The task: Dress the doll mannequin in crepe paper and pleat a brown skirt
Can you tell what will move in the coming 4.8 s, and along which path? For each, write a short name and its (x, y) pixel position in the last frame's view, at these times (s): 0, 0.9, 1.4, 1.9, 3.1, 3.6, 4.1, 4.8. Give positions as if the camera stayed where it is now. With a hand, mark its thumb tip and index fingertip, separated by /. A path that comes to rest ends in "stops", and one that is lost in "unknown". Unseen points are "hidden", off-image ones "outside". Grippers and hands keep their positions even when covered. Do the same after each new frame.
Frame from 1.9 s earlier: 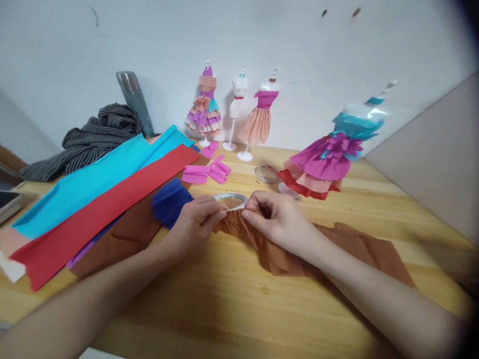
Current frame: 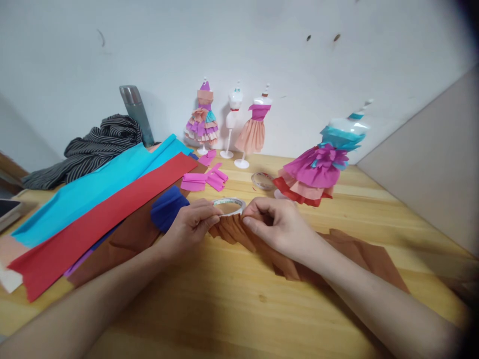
white tape roll: (228, 207) (230, 208) (227, 208) (229, 205) (229, 207) (231, 208) (232, 210) (239, 215)
pleated brown crepe paper strip: (262, 246) (263, 248) (263, 247) (262, 241) (263, 243) (265, 244) (266, 246) (275, 246)
left hand: (222, 216)/(222, 230) (223, 218)/(225, 230) (225, 221)/(227, 228) (220, 216)/(222, 225) (222, 219)/(226, 226) (222, 220)/(227, 225) (224, 224)/(228, 229) (225, 227)/(234, 234)
right hand: (245, 220)/(252, 229) (242, 218)/(252, 220) (240, 218)/(258, 216) (245, 213)/(261, 219) (247, 219)/(258, 224) (247, 218)/(259, 222) (250, 220)/(259, 226) (248, 229)/(249, 224)

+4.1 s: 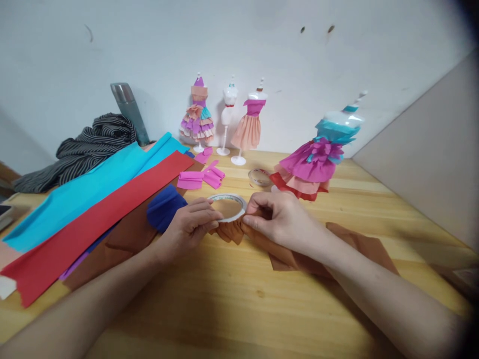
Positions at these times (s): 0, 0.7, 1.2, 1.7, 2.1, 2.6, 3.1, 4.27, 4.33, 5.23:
white tape roll: (228, 207) (235, 213) (227, 220) (221, 218) (222, 218) (220, 205) hidden (233, 182) (232, 184) (258, 184)
pleated brown crepe paper strip: (262, 242) (271, 242) (262, 253) (259, 250) (259, 253) (260, 240) (254, 212) (263, 228) (264, 230) (275, 218)
left hand: (220, 222)/(224, 227) (221, 225)/(230, 232) (232, 229)/(221, 238) (205, 203)/(225, 222) (226, 228)/(219, 241) (186, 192)/(209, 200) unknown
right hand: (247, 217)/(256, 223) (244, 226)/(245, 221) (232, 231)/(237, 230) (229, 228)/(238, 227) (224, 231)/(233, 229) (233, 215)/(237, 216) (250, 190)/(244, 195) (240, 196)/(243, 199) (239, 199)/(242, 201) (251, 185)/(248, 190)

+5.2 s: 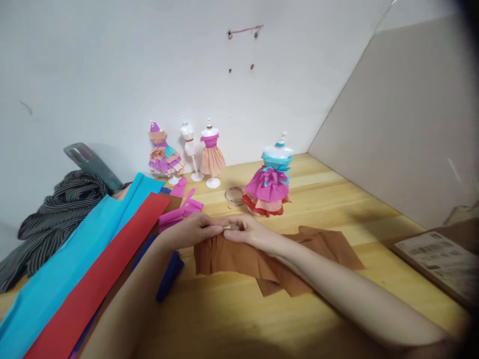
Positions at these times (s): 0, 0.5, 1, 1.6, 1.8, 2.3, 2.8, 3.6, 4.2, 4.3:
white tape roll: (228, 226) (228, 227) (222, 224) (231, 222) (229, 218) (227, 213) (225, 211) (225, 211) (220, 212) (223, 215)
pleated brown crepe paper strip: (249, 259) (250, 265) (244, 255) (247, 253) (249, 252) (251, 254) (250, 250) stops
left hand: (225, 229)/(207, 238) (225, 229)/(208, 238) (220, 219)/(216, 236) (226, 231)/(224, 242) (226, 228)/(225, 240) (228, 226)/(227, 237) (227, 225)/(227, 235) (229, 225)/(227, 234) (230, 225)/(228, 235) (232, 224)/(223, 237)
right hand: (220, 236)/(222, 233) (227, 242)/(216, 231) (231, 237)/(230, 236) (240, 231)/(251, 236) (242, 227)/(252, 235) (238, 233)/(244, 241) (234, 228)/(235, 232) (238, 220)/(252, 227) (233, 220)/(249, 224) (233, 221)/(248, 224)

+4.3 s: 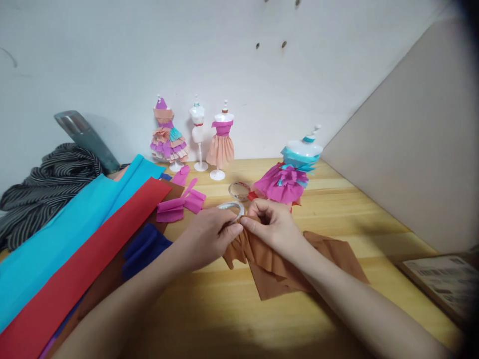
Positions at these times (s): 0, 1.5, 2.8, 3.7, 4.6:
white tape roll: (230, 211) (227, 196) (228, 198) (231, 200) (228, 206)
pleated brown crepe paper strip: (256, 252) (254, 230) (256, 241) (258, 243) (246, 241)
left hand: (239, 223)/(228, 236) (233, 212)/(227, 222) (234, 214)/(225, 222) (240, 219)/(228, 225) (231, 220)/(220, 230)
right hand: (241, 219)/(258, 225) (242, 224)/(244, 228) (247, 223)/(241, 225) (243, 218)/(247, 227) (231, 220)/(243, 223)

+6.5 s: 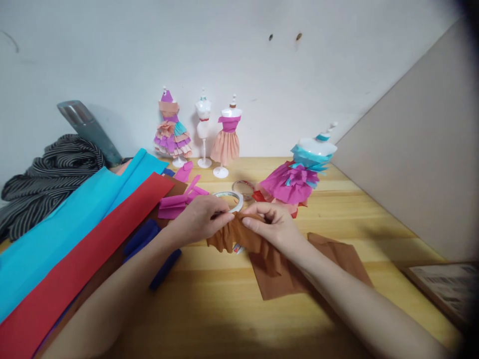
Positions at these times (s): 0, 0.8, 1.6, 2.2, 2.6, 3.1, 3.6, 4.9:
white tape roll: (228, 201) (233, 207) (234, 204) (235, 205) (239, 209) (232, 210) (237, 208) (224, 193)
pleated brown crepe paper strip: (245, 236) (244, 239) (246, 238) (247, 240) (242, 241) (236, 239) (235, 235) (248, 236)
left hand: (231, 213)/(218, 224) (235, 218)/(226, 227) (238, 218)/(225, 226) (243, 222)/(230, 232) (237, 217)/(225, 227) (234, 217)/(221, 227) (230, 211)/(222, 221) (232, 208)/(222, 218)
right hand: (239, 221)/(241, 221) (240, 225)/(239, 223) (248, 216)/(246, 219) (243, 219)/(252, 217) (246, 218)/(241, 210) (247, 225)/(229, 210) (246, 222)/(226, 207) (248, 215)/(241, 208)

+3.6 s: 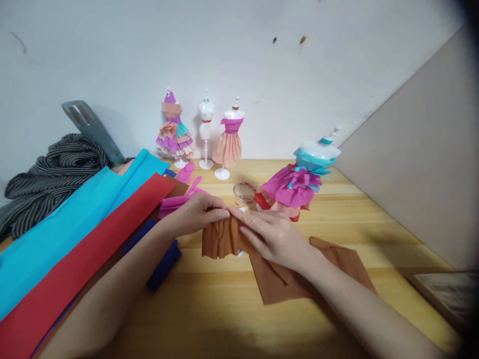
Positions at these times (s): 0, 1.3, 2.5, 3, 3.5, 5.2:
white tape roll: (238, 210) (225, 195) (237, 205) (234, 203) (235, 205) (216, 194)
pleated brown crepe paper strip: (236, 237) (249, 239) (242, 235) (240, 233) (239, 235) (219, 222)
left hand: (231, 213)/(223, 223) (233, 210)/(223, 220) (240, 217)/(229, 228) (241, 221)/(229, 226) (244, 225)/(235, 229) (214, 203)/(200, 213)
right hand: (247, 224)/(228, 209) (249, 217)/(242, 210) (249, 220)/(247, 222) (248, 222)/(254, 229) (247, 220)/(264, 229) (214, 248)/(229, 264)

